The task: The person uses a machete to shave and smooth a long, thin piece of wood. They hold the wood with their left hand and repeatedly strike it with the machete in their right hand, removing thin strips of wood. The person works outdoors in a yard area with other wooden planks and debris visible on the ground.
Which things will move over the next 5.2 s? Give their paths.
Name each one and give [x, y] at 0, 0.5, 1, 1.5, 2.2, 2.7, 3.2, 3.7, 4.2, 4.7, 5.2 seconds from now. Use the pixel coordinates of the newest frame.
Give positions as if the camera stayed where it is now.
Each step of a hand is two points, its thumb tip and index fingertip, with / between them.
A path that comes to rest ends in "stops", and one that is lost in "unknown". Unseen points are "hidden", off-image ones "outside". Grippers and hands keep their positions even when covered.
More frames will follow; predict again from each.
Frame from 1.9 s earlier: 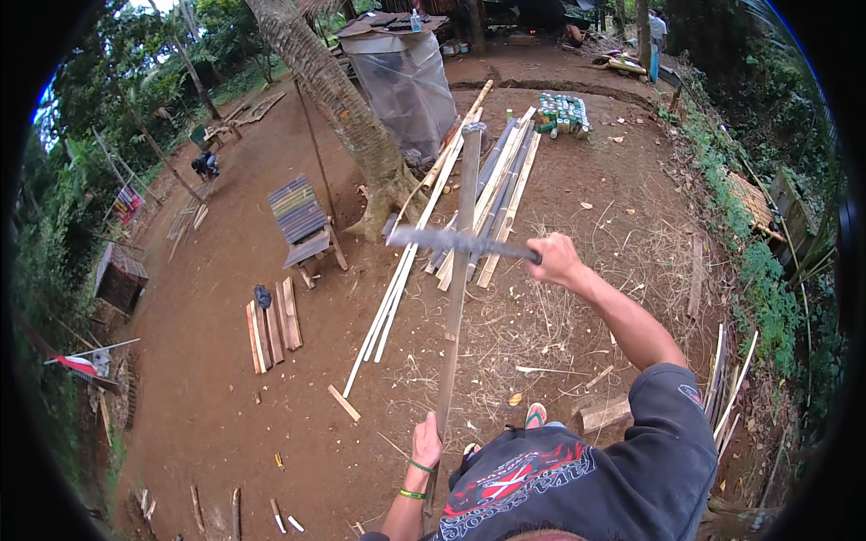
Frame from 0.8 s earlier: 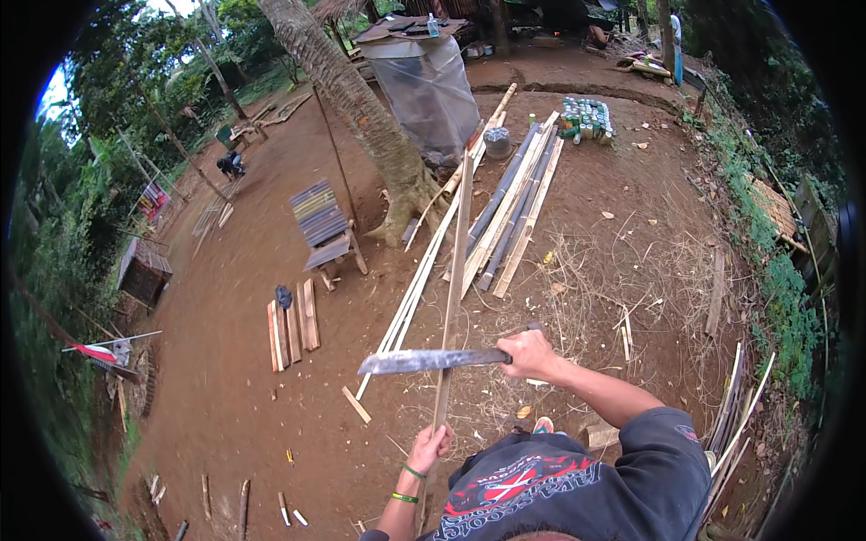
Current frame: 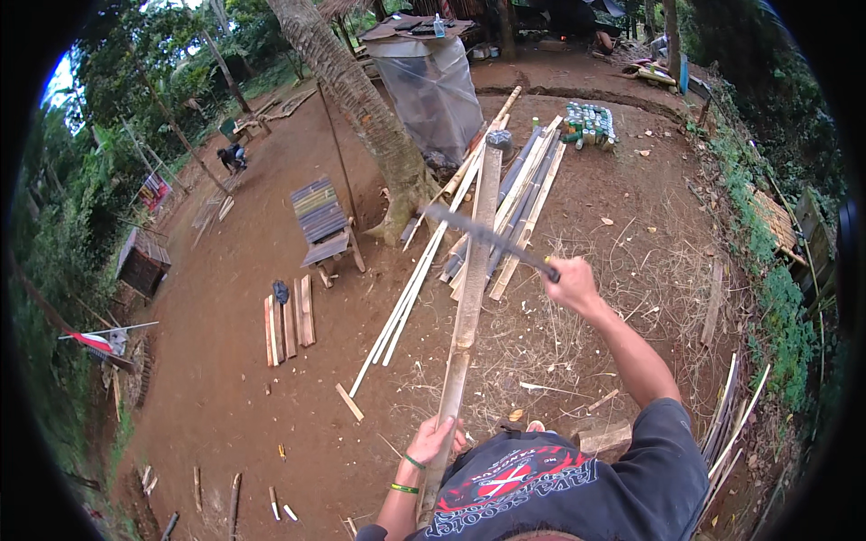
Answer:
machete with wooden handle: [502, 245] [560, 155] [458, 361] [467, 310] [499, 199] [536, 155] [528, 198] [516, 269] [432, 272] [401, 267] [382, 418]
long split bamboo slat: [465, 325] [486, 328] [464, 308] [457, 301] [465, 317] [456, 339] [436, 348] [403, 345] [405, 419] [394, 426] [380, 339]
left hand: [450, 419]/[461, 425] [461, 436]/[464, 448] [449, 413]/[456, 429] [452, 386]/[457, 401] [450, 412]/[454, 427] [435, 448]/[439, 461] [424, 447]/[428, 460] [396, 427]/[402, 443] [368, 455]/[392, 453] [401, 526]/[386, 516] [385, 455]/[372, 444]
right hand: [553, 273]/[558, 278] [587, 205]/[587, 210] [516, 347]/[518, 338] [522, 300]/[528, 293] [544, 239]/[548, 245] [572, 210]/[574, 212] [559, 242]/[563, 239] [504, 317]/[501, 320] [417, 320]/[427, 324] [400, 308]/[409, 311] [430, 426]/[434, 422]

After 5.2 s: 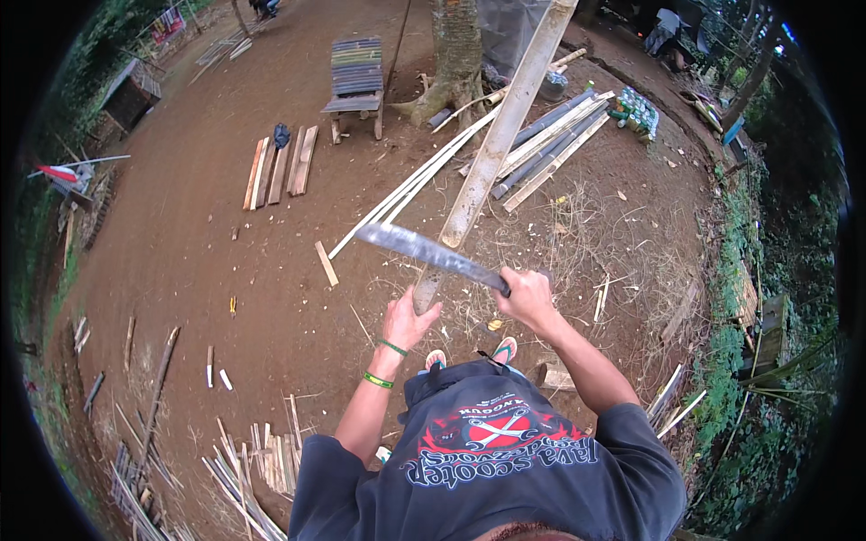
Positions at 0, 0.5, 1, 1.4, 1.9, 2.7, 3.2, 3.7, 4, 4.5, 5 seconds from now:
machete with wooden handle: [451, 261] [533, 169] [558, 188] [647, 172] [471, 295] [532, 220] [527, 240] [640, 195] [464, 297] [522, 242] [546, 257]
long split bamboo slat: [482, 176] [506, 180] [518, 204] [526, 208] [519, 201] [534, 211] [540, 210] [536, 221] [536, 203] [528, 200] [531, 261]
left hand: [437, 308]/[418, 293] [453, 315]/[447, 305] [441, 337]/[440, 324] [434, 343]/[435, 329] [466, 302]/[460, 306] [492, 296]/[485, 294] [471, 321]/[466, 321] [433, 331]/[437, 342] [452, 293]/[452, 316] [447, 301]/[445, 332] [423, 342]/[406, 363]
right hand: [505, 281]/[513, 278] [577, 221]/[580, 226] [589, 238]/[587, 242] [645, 224]/[642, 228] [522, 310]/[526, 301] [575, 253]/[575, 253] [582, 255]/[578, 255] [629, 233]/[629, 241] [517, 309]/[526, 305] [573, 263]/[578, 266] [574, 300]/[574, 304]

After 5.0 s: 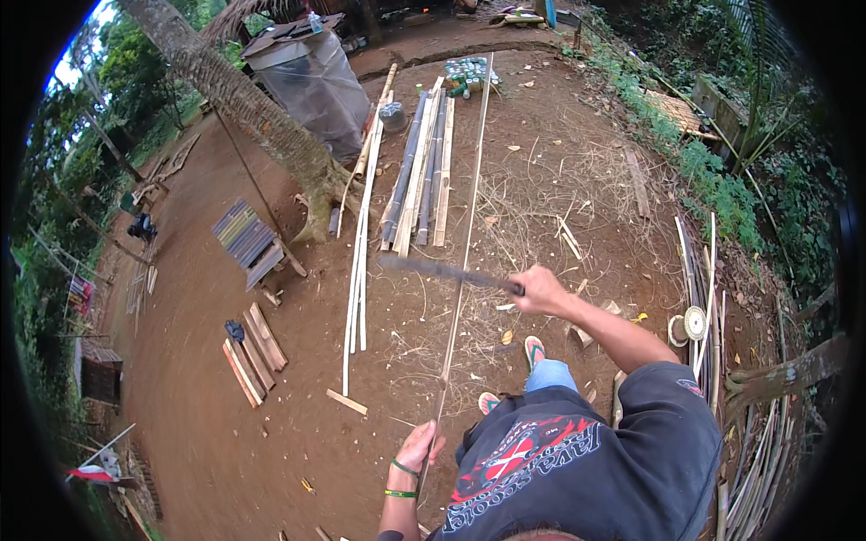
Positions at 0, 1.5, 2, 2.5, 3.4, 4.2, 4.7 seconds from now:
machete with wooden handle: [470, 277] [528, 420] [451, 453] [409, 455] [474, 433] [523, 483] [501, 474]
long split bamboo slat: [460, 291] [452, 417] [444, 414] [405, 422] [422, 414] [412, 447] [414, 457]
left hand: [432, 419]/[435, 441] [400, 533]/[398, 538] [412, 498]/[401, 494] [379, 511]/[367, 493] [367, 518]/[361, 511] [392, 485]/[388, 493] [395, 497]/[387, 491]
right hand: [520, 287]/[523, 289] [511, 451]/[511, 458] [425, 479]/[426, 473] [385, 468]/[393, 472] [452, 440]/[454, 441] [507, 487]/[505, 492] [485, 490]/[485, 497]

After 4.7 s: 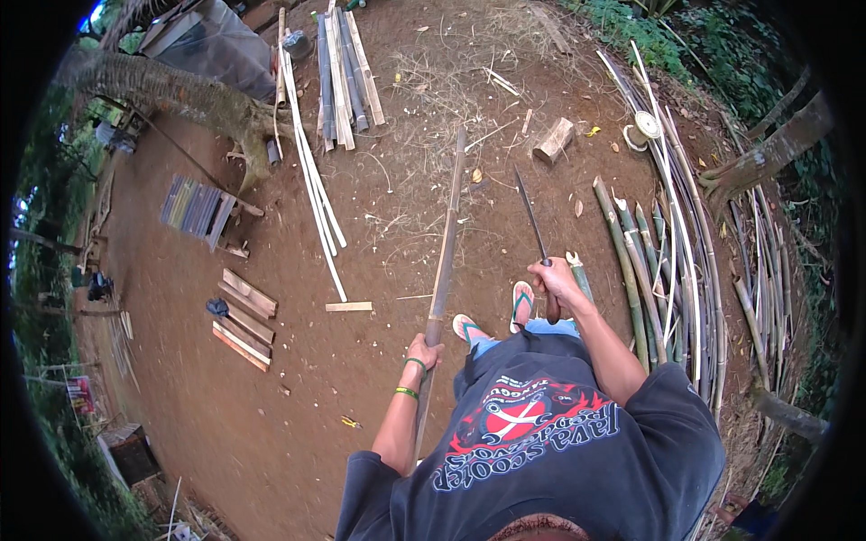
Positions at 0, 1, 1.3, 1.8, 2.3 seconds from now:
machete with wooden handle: [539, 241] [472, 267] [482, 287] [486, 229] [553, 196]
long split bamboo slat: [441, 288] [463, 276] [468, 250] [474, 237] [441, 200]
left hand: [442, 346]/[430, 344] [468, 340]/[467, 346] [479, 340]/[474, 350] [494, 345]/[486, 359] [471, 354]/[454, 371]
right hand: [532, 268]/[536, 276] [506, 284]/[509, 280] [515, 272]/[515, 269] [516, 222]/[519, 221] [561, 211]/[566, 214]

